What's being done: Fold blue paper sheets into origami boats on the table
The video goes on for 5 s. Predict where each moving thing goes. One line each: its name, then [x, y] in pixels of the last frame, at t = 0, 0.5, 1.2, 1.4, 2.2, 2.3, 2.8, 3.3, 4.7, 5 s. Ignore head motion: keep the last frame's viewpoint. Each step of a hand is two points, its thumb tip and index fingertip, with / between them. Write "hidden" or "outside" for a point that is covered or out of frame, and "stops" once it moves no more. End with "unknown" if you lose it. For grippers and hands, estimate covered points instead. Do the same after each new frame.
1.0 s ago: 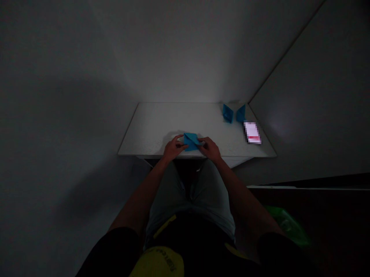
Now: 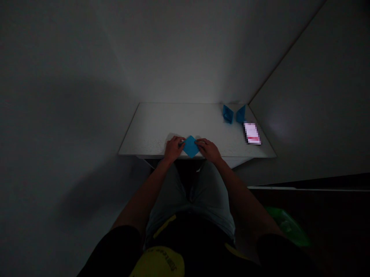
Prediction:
blue origami paper sheet: [191, 146] [193, 153] [196, 146] [196, 144] [193, 140] [193, 140] [192, 140] [191, 137] stops
left hand: [184, 144]/[186, 140] [186, 157]/[190, 151] [192, 146]/[190, 142] [192, 144]/[190, 142] [194, 146]/[191, 144] [194, 146]/[191, 143] [189, 142]/[189, 138] [186, 139]/[187, 139] [185, 135]/[180, 135] [184, 134]/[182, 140]
right hand: [198, 147]/[194, 143] [199, 156]/[195, 150] [205, 140]/[202, 141] [204, 140]/[203, 138] [191, 142]/[192, 137] [192, 141]/[192, 136] [195, 140]/[195, 135] [198, 138]/[196, 139] [196, 139]/[202, 136] [202, 134]/[201, 141]

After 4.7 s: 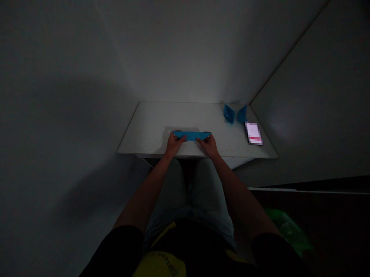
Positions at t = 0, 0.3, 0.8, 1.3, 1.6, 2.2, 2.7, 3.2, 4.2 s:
blue origami paper sheet: [192, 136] [191, 136] [190, 139] [196, 143] [238, 135] [237, 127] [237, 128] [221, 130] [187, 140]
right hand: [196, 139]/[203, 135] [203, 134]/[202, 141] [198, 144]/[199, 142] [206, 150]/[204, 145] [244, 140]/[247, 136] [239, 134]/[238, 129] [232, 138]/[235, 134] [225, 138]/[225, 135] [195, 149]/[195, 146]

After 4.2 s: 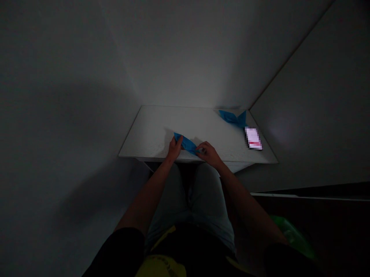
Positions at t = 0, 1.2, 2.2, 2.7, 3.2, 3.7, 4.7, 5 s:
blue origami paper sheet: [188, 145] [192, 141] [203, 146] [202, 143] [202, 150] [199, 149] [192, 147] [195, 140]
left hand: [182, 135]/[182, 139] [196, 149]/[187, 133] [203, 152]/[199, 139] [194, 138]/[197, 141] [196, 137]/[198, 144] [189, 138]/[190, 146] [172, 129]/[171, 133] [185, 130]/[181, 125]
right hand: [196, 153]/[195, 150] [193, 138]/[194, 140] [209, 137]/[208, 142] [205, 140]/[205, 141] [201, 140]/[203, 139] [209, 138]/[210, 143] [219, 139]/[222, 145] [214, 141]/[214, 145]

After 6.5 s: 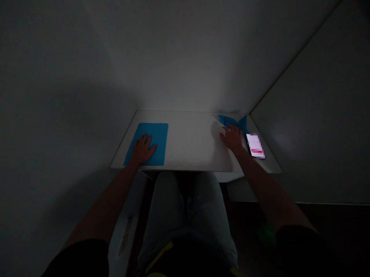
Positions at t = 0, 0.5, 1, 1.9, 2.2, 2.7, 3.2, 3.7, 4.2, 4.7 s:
blue origami paper sheet: [228, 122] [221, 124] [189, 145] [193, 159] [194, 159] [196, 159] [196, 153] [194, 155] [197, 158] [198, 158]
left hand: [155, 146]/[150, 136] [153, 146]/[148, 137] [188, 147]/[181, 138] [189, 151]/[190, 151] [191, 151]/[189, 148] [194, 153]/[192, 145] [198, 156]/[196, 143] [188, 144]/[191, 150] [191, 146]/[194, 152] [192, 148]/[193, 154]
right hand: [220, 134]/[222, 128] [217, 133]/[218, 129] [186, 161]/[185, 150] [193, 153]/[194, 151] [196, 149]/[196, 151] [198, 148]/[199, 151] [204, 145]/[202, 145] [192, 155]/[190, 151] [196, 147]/[196, 147] [199, 146]/[200, 149]

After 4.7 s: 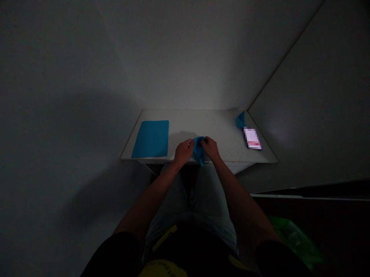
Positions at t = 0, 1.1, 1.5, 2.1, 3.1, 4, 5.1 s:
blue origami paper sheet: [199, 149] [193, 149] [193, 148] [194, 148] [195, 150] [196, 143] [157, 138]
left hand: [193, 141]/[195, 146] [184, 137]/[182, 142] [185, 137]/[185, 143] [181, 133]/[179, 138] [191, 131]/[190, 136] [193, 148]/[191, 139] [147, 133]/[142, 129]
right hand: [200, 140]/[201, 143] [208, 144]/[211, 144] [203, 146]/[206, 139] [208, 144]/[208, 139] [205, 151]/[200, 146] [204, 149]/[203, 142] [202, 151]/[203, 142]

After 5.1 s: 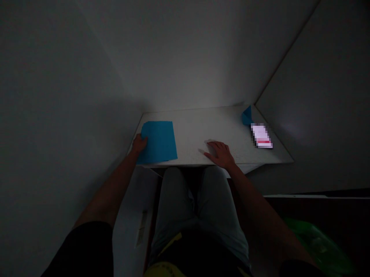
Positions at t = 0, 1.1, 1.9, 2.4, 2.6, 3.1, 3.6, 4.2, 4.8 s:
blue origami paper sheet: [158, 142] [146, 139] stops
blue origami paper sheet: [247, 117] [242, 114] [195, 143] [192, 148] [192, 146] [192, 149] [193, 151] [194, 151] [199, 152]
left hand: [147, 137]/[142, 133] [166, 149]/[166, 141] [189, 146]/[188, 136] [192, 144]/[192, 142] [196, 142]/[194, 140] [198, 141]/[197, 140] [196, 145]/[195, 140] [196, 143]/[197, 139] [197, 142]/[199, 141]
right hand: [205, 152]/[206, 143] [241, 120]/[244, 121] [196, 154]/[193, 151] [199, 152]/[196, 147] [199, 152]/[196, 148] [197, 152]/[196, 148] [198, 151]/[197, 149] [198, 151]/[198, 147] [203, 147]/[204, 144]

